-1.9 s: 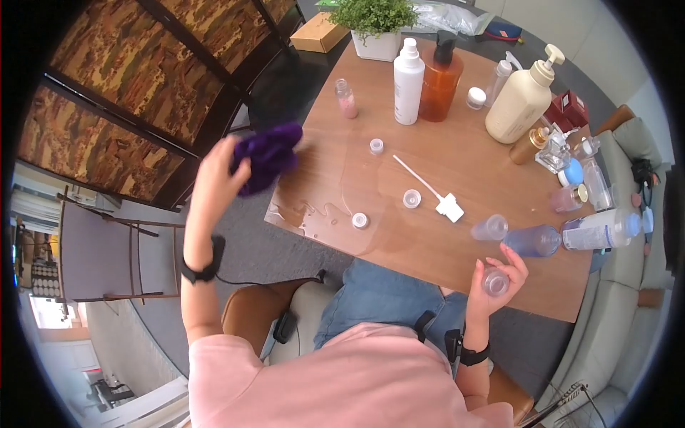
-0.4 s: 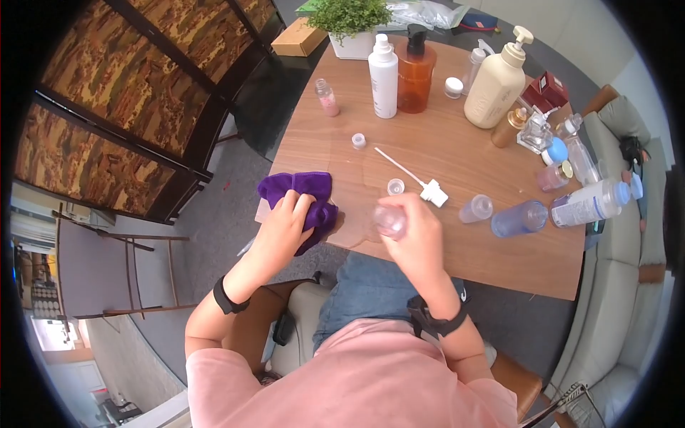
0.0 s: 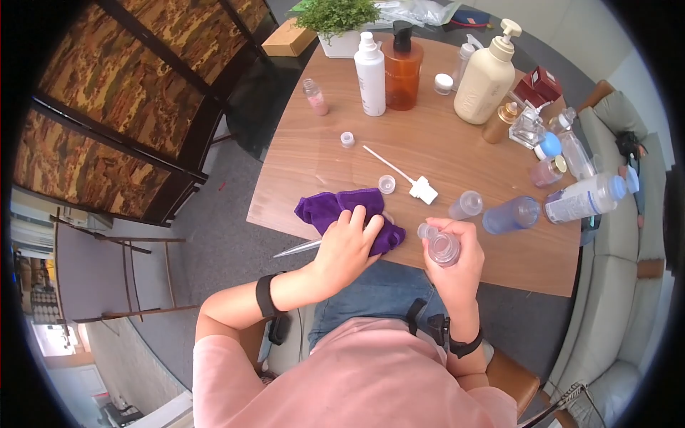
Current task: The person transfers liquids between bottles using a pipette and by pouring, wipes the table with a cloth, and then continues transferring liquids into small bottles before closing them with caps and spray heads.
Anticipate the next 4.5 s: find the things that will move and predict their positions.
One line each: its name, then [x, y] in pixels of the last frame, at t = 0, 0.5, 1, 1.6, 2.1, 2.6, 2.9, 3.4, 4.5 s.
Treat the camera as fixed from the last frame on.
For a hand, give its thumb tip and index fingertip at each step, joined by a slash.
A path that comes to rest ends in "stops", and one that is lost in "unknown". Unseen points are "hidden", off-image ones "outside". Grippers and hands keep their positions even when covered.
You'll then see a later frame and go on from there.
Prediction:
purple cloth: [349, 216] [266, 193] [357, 221] [293, 152] [293, 177] [299, 176] [303, 163] [294, 166] [294, 166]
clear plastic pipette: [302, 247] [312, 257] [323, 267] [281, 246] [250, 229] [251, 219] [235, 188] [323, 208] [429, 156]
wider clear bottle of pink liquid: [443, 248] [454, 246] [461, 247] [458, 243] [457, 242] [462, 247] [451, 247] [446, 246] [485, 252]
small clear cap: [425, 231] [436, 229] [444, 230] [440, 228] [439, 227] [436, 227] [436, 231] hidden [439, 157]
left hand: [372, 251]/[375, 221] [271, 187]/[258, 173] [389, 249]/[383, 222] [316, 148]/[299, 131] [319, 195]/[309, 173] [311, 207]/[313, 178] [311, 190]/[310, 148] [404, 231]/[415, 201] [447, 168]/[443, 154]
right hand: [425, 242]/[442, 231] [436, 242]/[455, 229] [443, 241]/[463, 229] [440, 237]/[458, 226] [439, 235]/[459, 226] [435, 236]/[460, 228] [436, 242]/[454, 231] [437, 247]/[451, 230] [458, 249]/[492, 237]

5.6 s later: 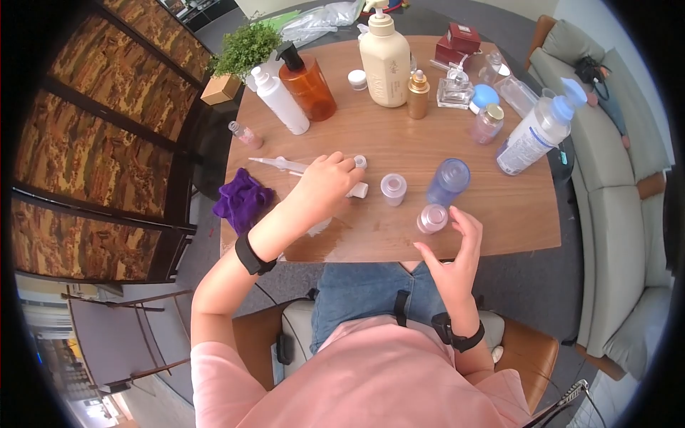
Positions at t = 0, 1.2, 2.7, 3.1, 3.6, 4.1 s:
clear plastic pipette: [285, 165] [372, 111] [298, 231] [430, 191] [455, 192] [376, 107]
white pump head with tube: [356, 189] [439, 107] [464, 139] stops
left hand: [345, 199]/[355, 180] [456, 141]/[442, 89] [362, 313]/[364, 217] [318, 258]/[298, 194] [317, 210]/[310, 179] [390, 208]/[385, 162]
right hand: [419, 243]/[453, 209] [472, 238]/[500, 220] [347, 264]/[342, 247] [449, 229]/[461, 217] [465, 209]/[473, 192] [411, 181]/[419, 150]

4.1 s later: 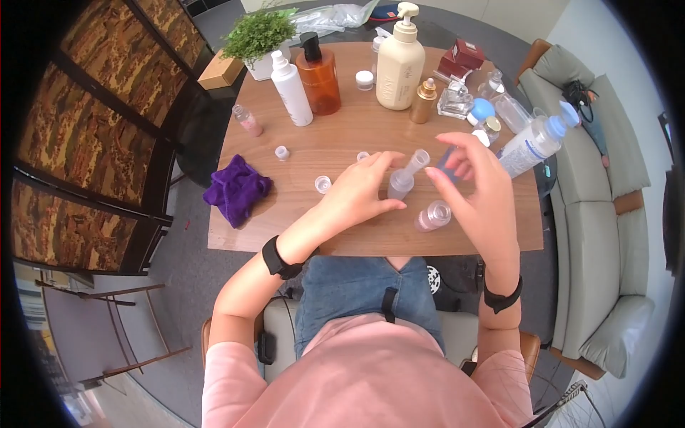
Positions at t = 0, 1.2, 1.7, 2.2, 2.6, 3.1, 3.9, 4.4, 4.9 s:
purple cloth: [237, 189] [237, 189] [237, 189] [246, 189] [244, 194] [323, 208] [162, 244] [286, 216] [243, 169]
wider clear bottle of pink liquid: [433, 216] [436, 196] stops
small frosted bottle: [399, 185] [383, 130] stops
wide clear cap: [322, 184] [322, 184] [320, 169] [318, 147] stops
left hand: [398, 202]/[398, 158] [360, 158]/[354, 141] [323, 178]/[321, 159] [252, 172]/[236, 155] [243, 198]/[228, 188] [339, 228]/[320, 212] [165, 245]/[148, 240] [308, 234]/[299, 199] [254, 176]/[249, 154]
right hand: [434, 174]/[444, 147] [420, 207]/[440, 184] [429, 229]/[454, 200] [449, 237]/[459, 229] [431, 243]/[438, 233] [428, 245]/[434, 237] [434, 237]/[436, 229] [414, 241]/[415, 234] [418, 236]/[418, 228]

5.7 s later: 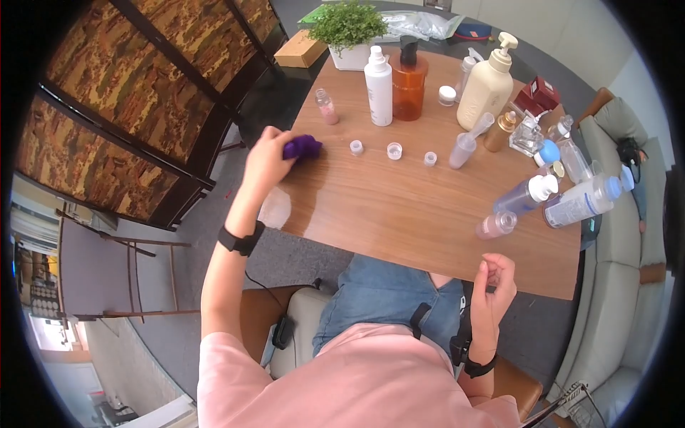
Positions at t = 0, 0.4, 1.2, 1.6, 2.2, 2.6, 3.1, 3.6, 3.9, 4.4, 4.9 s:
purple cloth: [296, 148] [337, 135] [350, 144] [294, 158] [409, 242] [303, 155] [255, 77] [256, 101] [262, 101] stops
small clear cap: [356, 147] [356, 147] [358, 122] stops
left hand: [293, 155]/[297, 136] [342, 140]/[337, 126] [358, 148]/[352, 135] [301, 163]/[290, 151] [401, 260]/[413, 229] [304, 158]/[299, 142] [254, 94]/[243, 75] [270, 124]/[262, 102] [273, 130]/[266, 109] [304, 137]/[296, 116] [329, 108]/[306, 92]

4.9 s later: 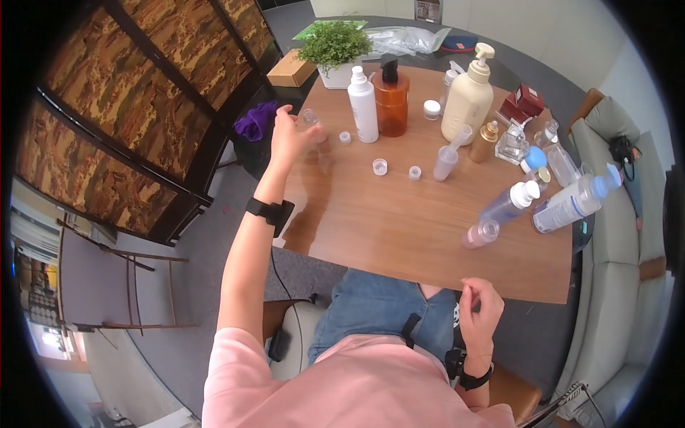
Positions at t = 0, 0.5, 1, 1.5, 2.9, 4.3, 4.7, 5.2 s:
wider clear bottle of pink liquid: [481, 234] [481, 234] [481, 234] [481, 234] [481, 234] [437, 222] stops
slim clear vial of pink liquid: [315, 126] [326, 155] [395, 217] [398, 216] [398, 216] [412, 214] stops
left hand: [317, 127]/[295, 112] [338, 164]/[330, 150] [397, 233]/[396, 198] [264, 118]/[259, 99] [258, 118]/[247, 110] [419, 235]/[416, 177] [349, 217]/[335, 188] [351, 219]/[340, 194]
right hand: [466, 285]/[465, 282] [474, 282]/[475, 277] [461, 280]/[462, 275] [471, 278]/[471, 271] [472, 277]/[473, 270] [432, 238]/[445, 213] [496, 231]/[504, 202] [445, 169]/[458, 140]

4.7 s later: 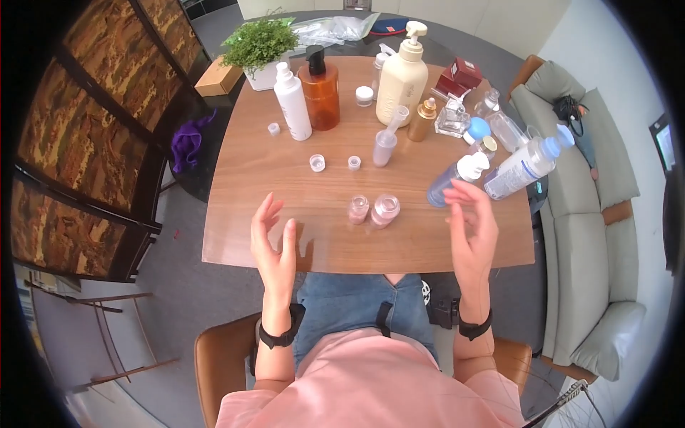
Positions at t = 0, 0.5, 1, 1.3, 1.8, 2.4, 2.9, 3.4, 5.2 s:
clear plastic pipette: [394, 123] [397, 122] [433, 159] [448, 215] [436, 210] [433, 202] stops
wider clear bottle of pink liquid: [384, 211] [384, 211] [384, 211] [384, 211] [384, 211] [384, 211] [384, 211] [385, 210] [476, 215]
small frosted bottle: [383, 149] [382, 148] [407, 166] [419, 224] [415, 220] [410, 212] stops
right hand: [449, 209]/[452, 178] [385, 154]/[395, 123] [413, 179]/[421, 147] [425, 231]/[435, 204] [408, 232]/[421, 202] [414, 230]/[436, 199] [399, 252]/[410, 218] [372, 221]/[394, 198] [465, 225]/[481, 187]

